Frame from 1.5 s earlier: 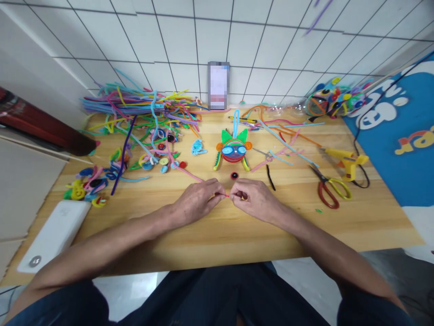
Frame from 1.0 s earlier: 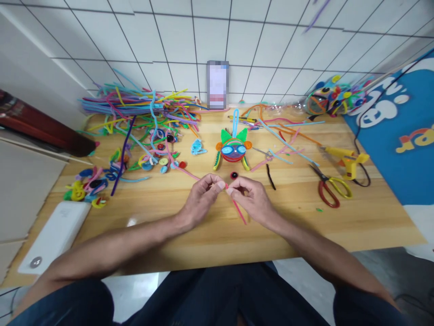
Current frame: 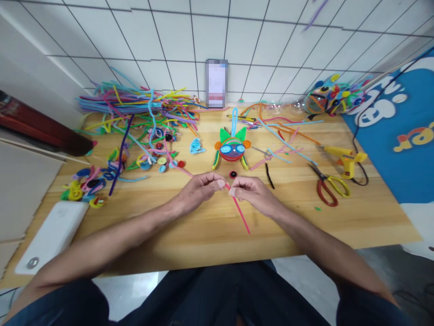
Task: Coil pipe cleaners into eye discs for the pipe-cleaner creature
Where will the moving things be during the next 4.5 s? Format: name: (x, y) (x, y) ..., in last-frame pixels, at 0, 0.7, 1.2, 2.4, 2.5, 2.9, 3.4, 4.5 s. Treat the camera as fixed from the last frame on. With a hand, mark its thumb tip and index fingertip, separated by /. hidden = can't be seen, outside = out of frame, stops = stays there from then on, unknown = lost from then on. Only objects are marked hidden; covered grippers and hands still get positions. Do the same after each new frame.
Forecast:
hot pink pipe cleaner: (237, 206) (238, 205) (233, 203) (228, 202) (235, 204) (235, 204) (242, 205) (245, 203)
left hand: (228, 184)/(225, 189) (229, 180)/(224, 187) (226, 177)/(224, 186) (229, 178)/(224, 186) (228, 176)/(225, 186) (231, 181)/(225, 186) (233, 183)/(227, 187) (238, 185)/(229, 188)

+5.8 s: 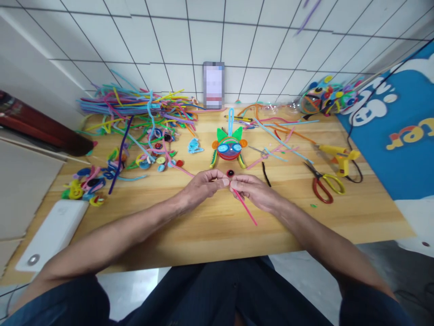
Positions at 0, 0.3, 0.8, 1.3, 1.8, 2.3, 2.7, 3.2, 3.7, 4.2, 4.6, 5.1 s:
hot pink pipe cleaner: (241, 199) (232, 196) (230, 194) (237, 196) (239, 197) (240, 197) (229, 191) (231, 190) (239, 191) (233, 186) (235, 200) (233, 197)
left hand: (233, 181)/(226, 184) (231, 174)/(226, 183) (233, 177)/(226, 183) (233, 181)/(227, 184) (234, 182)/(228, 184) (235, 183)/(229, 185) (232, 176)/(227, 184) (233, 176)/(228, 182) (235, 182)/(229, 185) (234, 177)/(232, 186) (235, 190)/(228, 194) (232, 196)/(228, 194)
right hand: (229, 183)/(233, 191) (227, 181)/(232, 189) (227, 182)/(231, 189) (229, 184)/(232, 191) (230, 186)/(235, 192) (231, 186)/(234, 192) (228, 182)/(230, 188) (228, 184)/(232, 190) (233, 186)/(237, 193) (234, 188)/(237, 193) (231, 196)/(236, 203) (236, 198)/(240, 204)

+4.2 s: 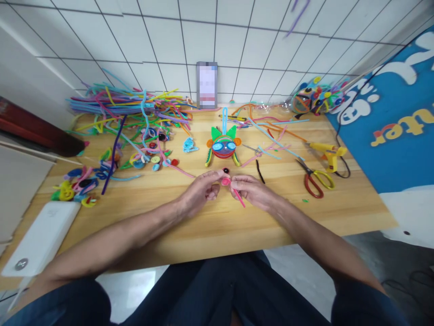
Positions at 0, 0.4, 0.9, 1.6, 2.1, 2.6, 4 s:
hot pink pipe cleaner: (227, 183) (230, 197) (228, 194) (225, 187) (225, 190) (225, 183) (224, 182)
left hand: (228, 174)/(227, 182) (229, 186)/(223, 191) (227, 193)/(223, 191) (225, 182)/(221, 186) (226, 192)/(222, 191) (226, 181)/(222, 184) (224, 181)/(221, 183)
right hand: (229, 185)/(231, 190) (226, 193)/(231, 199) (231, 194)/(235, 201) (224, 186)/(228, 190) (227, 190)/(230, 194) (226, 184)/(228, 187) (226, 181)/(226, 184)

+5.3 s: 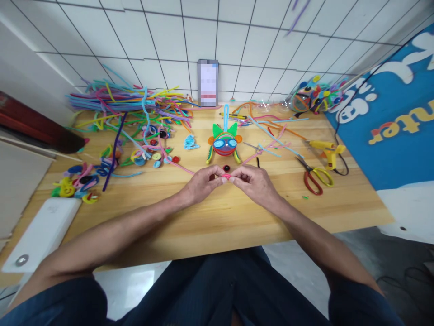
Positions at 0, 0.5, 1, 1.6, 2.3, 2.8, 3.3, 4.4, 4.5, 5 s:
hot pink pipe cleaner: (227, 177) (227, 175) (228, 177) (230, 173) (230, 174) (229, 172) (230, 178) (231, 173) (231, 177) (231, 161)
left hand: (228, 179)/(225, 180) (231, 177)/(225, 179) (226, 176)/(226, 179) (232, 174)/(228, 176) (228, 174)/(225, 177) (230, 172)/(226, 175) (229, 178)/(228, 180) (231, 167)/(229, 175) (233, 173)/(230, 177) (233, 158)/(228, 163)
right hand: (231, 177)/(232, 181) (230, 177)/(231, 180) (232, 177)/(231, 182) (232, 175)/(232, 178) (235, 175)/(233, 179) (232, 175)/(230, 177) (234, 178)/(233, 183) (234, 174)/(235, 178) (234, 176)/(235, 180) (238, 162)/(233, 157)

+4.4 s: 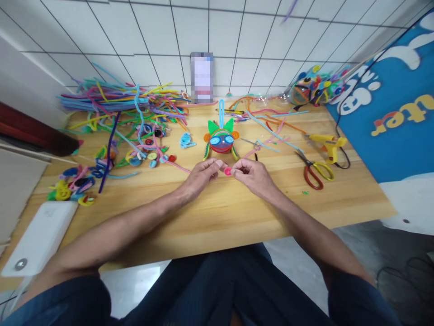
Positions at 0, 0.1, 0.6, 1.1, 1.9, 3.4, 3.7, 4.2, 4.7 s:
hot pink pipe cleaner: (228, 170) (228, 174) (227, 159) (228, 161) (228, 166) (229, 166) (232, 165) stops
left hand: (227, 165)/(226, 172) (230, 171)/(227, 175) (229, 155)/(224, 161) (227, 157)/(224, 163) (230, 161)/(226, 164) (229, 162)/(228, 166) (231, 162)/(229, 166) stops
right hand: (231, 172)/(233, 176) (232, 174)/(233, 177) (234, 160)/(230, 154) (231, 164)/(227, 158) (231, 165)/(229, 163) (231, 166)/(230, 164) (232, 165)/(233, 160) stops

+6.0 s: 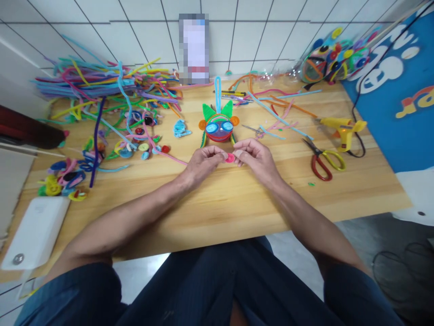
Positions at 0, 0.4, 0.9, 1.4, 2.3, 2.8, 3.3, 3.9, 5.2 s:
right hand: (233, 153)/(234, 149) (232, 151)/(234, 149) (233, 150)/(235, 146) (228, 158)/(233, 151) (230, 157)/(234, 151) (230, 159)/(231, 156) (231, 158)/(231, 154) (233, 158)/(233, 161) (233, 157)/(233, 161)

